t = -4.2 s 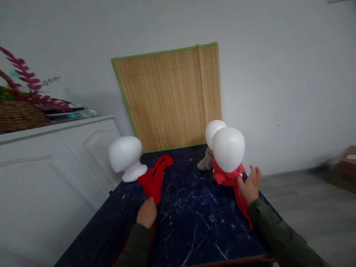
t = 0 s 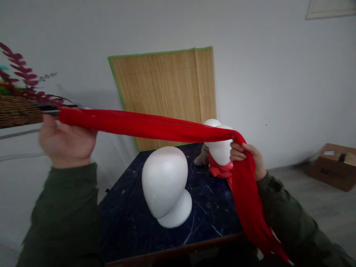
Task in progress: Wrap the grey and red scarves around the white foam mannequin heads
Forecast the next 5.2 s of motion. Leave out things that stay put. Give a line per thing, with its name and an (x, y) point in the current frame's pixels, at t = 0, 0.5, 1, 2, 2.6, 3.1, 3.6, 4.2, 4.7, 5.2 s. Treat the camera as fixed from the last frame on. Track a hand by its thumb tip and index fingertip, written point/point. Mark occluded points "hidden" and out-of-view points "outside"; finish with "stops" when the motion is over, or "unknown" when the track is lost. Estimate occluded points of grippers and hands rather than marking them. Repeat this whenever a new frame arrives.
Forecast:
white foam mannequin head: (166, 184) (166, 184) (166, 184) (166, 184) (195, 179) (243, 176) stops
dark red scarf: (189, 131) (204, 204) (203, 207) (178, 217) (205, 219) (238, 212) (244, 215) stops
right hand: (243, 147)/(241, 145) (198, 195)/(197, 194) (218, 217)/(210, 206) (207, 197)/(202, 187) (216, 196)/(212, 184) (256, 201)/(252, 190) (221, 238)/(212, 240) (196, 220)/(188, 207) stops

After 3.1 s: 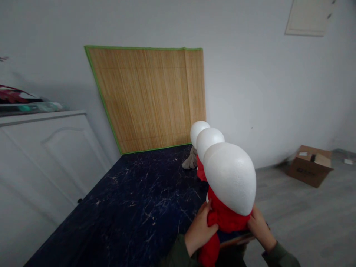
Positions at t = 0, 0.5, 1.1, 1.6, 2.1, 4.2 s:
white foam mannequin head: (230, 182) (231, 182) (231, 182) (231, 182) (231, 182) (177, 177)
dark red scarf: (225, 218) (230, 222) (229, 224) (229, 224) (229, 224) (192, 237)
left hand: (216, 227)/(211, 199) (173, 226)/(175, 214) (172, 233)/(177, 217) stops
right hand: (242, 206)/(238, 195) (206, 252)/(197, 257) (181, 232)/(172, 217) (181, 232)/(172, 218) (181, 232)/(172, 218) (197, 194)/(193, 185)

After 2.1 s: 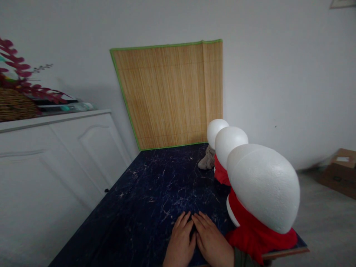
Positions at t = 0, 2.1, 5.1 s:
white foam mannequin head: (262, 190) (199, 178) (140, 148)
dark red scarf: (257, 236) (216, 245) (169, 208)
right hand: (200, 235)/(191, 218) (221, 198)/(215, 187) (188, 193)/(187, 182)

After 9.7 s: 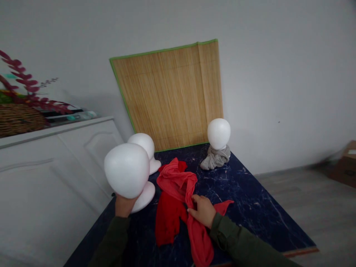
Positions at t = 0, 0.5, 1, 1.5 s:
coral red scarf: (185, 191) (182, 193) (185, 199) (185, 199)
right hand: (189, 210)/(190, 200) (184, 217)/(186, 216) (205, 192)/(203, 193) (227, 173)/(227, 167)

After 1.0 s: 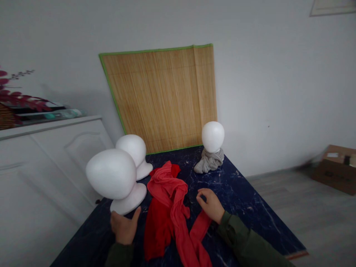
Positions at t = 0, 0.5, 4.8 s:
white foam mannequin head: (213, 138) (213, 138) (124, 204)
grey scarf: (209, 161) (209, 161) (187, 208)
right hand: (199, 198)/(197, 199) (222, 177)/(221, 171) (189, 211)/(194, 211)

